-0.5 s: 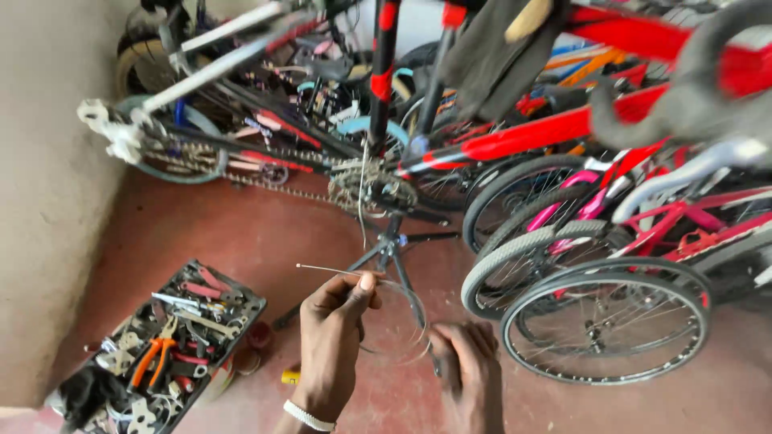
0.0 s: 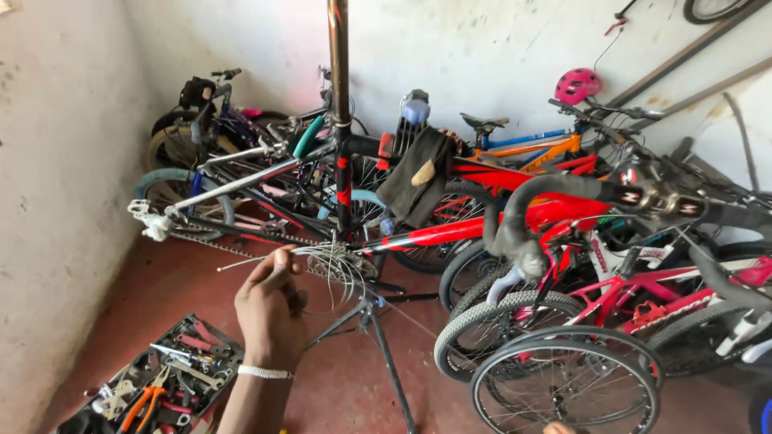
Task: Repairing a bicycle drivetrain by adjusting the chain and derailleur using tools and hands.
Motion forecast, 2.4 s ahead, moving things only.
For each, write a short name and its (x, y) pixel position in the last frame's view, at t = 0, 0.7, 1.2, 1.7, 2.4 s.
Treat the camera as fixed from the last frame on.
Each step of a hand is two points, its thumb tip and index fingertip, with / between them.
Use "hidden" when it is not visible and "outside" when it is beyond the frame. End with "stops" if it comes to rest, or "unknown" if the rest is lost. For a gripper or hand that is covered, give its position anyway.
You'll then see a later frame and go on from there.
coiled silver bicycle cable: (323, 277) (377, 234) (396, 225) (375, 187) (412, 266)
left hand: (277, 255)/(290, 251) (334, 183)/(351, 186) (362, 197)/(373, 179) (335, 156)/(348, 153) (403, 240)/(405, 199)

